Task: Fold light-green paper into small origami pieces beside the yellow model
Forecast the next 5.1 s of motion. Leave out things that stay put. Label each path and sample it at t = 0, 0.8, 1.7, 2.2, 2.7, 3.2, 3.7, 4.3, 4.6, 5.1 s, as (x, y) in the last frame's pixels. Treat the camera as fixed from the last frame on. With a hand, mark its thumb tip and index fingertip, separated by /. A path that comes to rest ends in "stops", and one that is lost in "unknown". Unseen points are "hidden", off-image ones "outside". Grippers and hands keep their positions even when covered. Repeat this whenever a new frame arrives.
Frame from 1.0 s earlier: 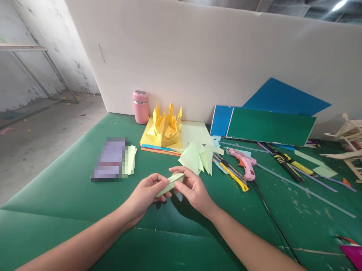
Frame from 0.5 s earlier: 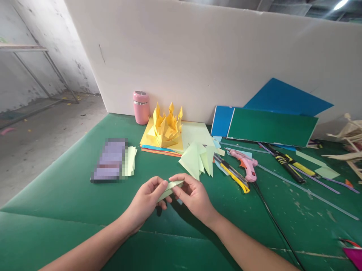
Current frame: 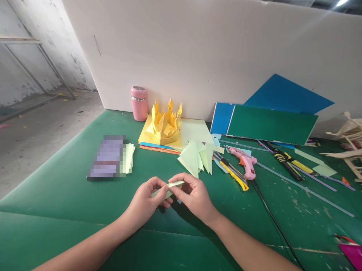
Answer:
left hand: (174, 185)/(166, 191) (176, 185)/(168, 194) (179, 192)/(168, 195) (175, 184)/(165, 189) (174, 184)/(165, 188) (172, 183)/(165, 187) (171, 191)/(167, 182) (171, 189)/(168, 182) (172, 184)/(168, 182) (172, 184)/(168, 183)
right hand: (169, 187)/(169, 185) (169, 190)/(167, 190) (172, 187)/(170, 188) (172, 188)/(179, 184) (173, 189)/(172, 192) (172, 189)/(171, 187) (174, 188)/(173, 192) (172, 192)/(168, 194) (178, 186)/(173, 185) (180, 188)/(169, 186)

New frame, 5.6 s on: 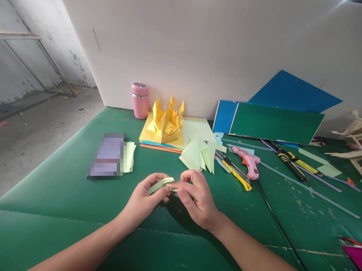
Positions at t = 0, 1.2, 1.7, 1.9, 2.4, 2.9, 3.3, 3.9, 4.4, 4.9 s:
left hand: (173, 186)/(171, 180) (176, 186)/(168, 188) (173, 182)/(168, 187) (174, 184)/(170, 185) (172, 181)/(168, 187) (175, 186)/(168, 191) (173, 189)/(166, 191) (172, 187)/(168, 187) (174, 186)/(168, 192) (173, 188)/(166, 189)
right hand: (181, 188)/(166, 188) (171, 191)/(173, 194) (172, 192)/(175, 185) (171, 194)/(171, 185) (177, 207)/(166, 194) (168, 194)/(174, 193) (172, 191)/(171, 198) (171, 189)/(172, 195) (172, 188)/(172, 195) (171, 191)/(168, 190)

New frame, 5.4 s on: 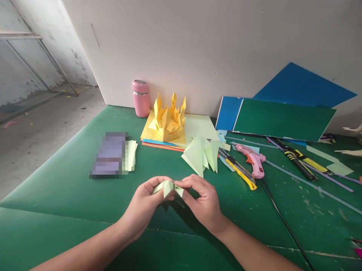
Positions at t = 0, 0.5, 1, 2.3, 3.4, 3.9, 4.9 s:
left hand: (175, 184)/(173, 184) (177, 187)/(174, 189) (180, 188)/(174, 190) (175, 185)/(168, 183) (176, 188)/(165, 176) (176, 186)/(162, 174) (174, 183)/(161, 173)
right hand: (179, 187)/(174, 188) (179, 188)/(178, 193) (180, 184)/(181, 193) (174, 186)/(174, 193) (175, 193)/(174, 194) (174, 188)/(180, 184) (169, 193)/(176, 198)

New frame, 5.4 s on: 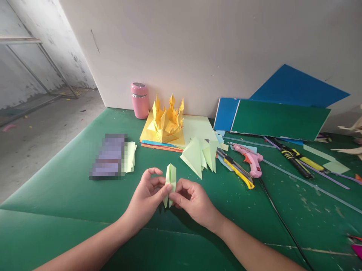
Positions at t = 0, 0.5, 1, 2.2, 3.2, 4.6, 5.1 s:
light-green folded origami piece: (170, 184) (173, 183) (171, 185) (173, 191) (174, 187) (168, 186) (167, 184)
left hand: (175, 184)/(163, 175) (174, 187)/(171, 185) (174, 186)/(172, 182) (178, 184)/(170, 191) (178, 185)/(171, 190) (176, 184)/(174, 183) (175, 184)/(173, 181)
right hand: (167, 194)/(178, 200) (175, 184)/(178, 179) (175, 187)/(177, 184) (173, 189)/(173, 189) (174, 187)/(178, 178) (173, 190)/(172, 193) (169, 193)/(169, 187)

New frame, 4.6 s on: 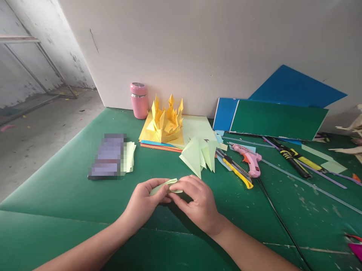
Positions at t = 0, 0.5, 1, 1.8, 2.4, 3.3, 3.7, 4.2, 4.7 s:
left hand: (175, 184)/(174, 183) (174, 184)/(172, 181) (174, 185)/(172, 178) (171, 181)/(167, 178) (170, 179)/(168, 177) (169, 190)/(168, 181) (141, 164)/(147, 158) (127, 156)/(129, 157) (178, 189)/(178, 186)
right hand: (172, 190)/(171, 193) (168, 193)/(169, 187) (174, 193)/(168, 187) (181, 185)/(170, 185) (183, 185)/(170, 182) (170, 197)/(162, 183) (176, 188)/(166, 184) (179, 185)/(169, 180) (178, 182)/(181, 183)

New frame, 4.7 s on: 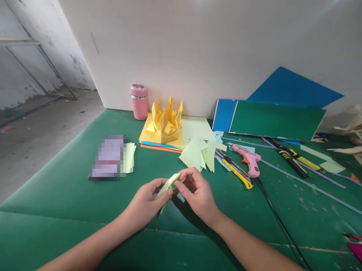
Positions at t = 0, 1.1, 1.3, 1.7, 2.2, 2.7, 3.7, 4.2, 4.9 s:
left hand: (178, 189)/(177, 186) (174, 181)/(171, 190) (172, 179)/(169, 194) (174, 184)/(170, 191) (172, 187)/(165, 195) (173, 186)/(169, 193) (174, 185)/(168, 191) (173, 184)/(168, 191) (173, 189)/(169, 191)
right hand: (177, 182)/(180, 183) (172, 193)/(165, 190) (172, 195)/(165, 191) (171, 190)/(170, 187) (171, 191)/(169, 193) (172, 190)/(168, 190) (171, 191)/(173, 193) (170, 192)/(172, 190) (175, 188)/(179, 195)

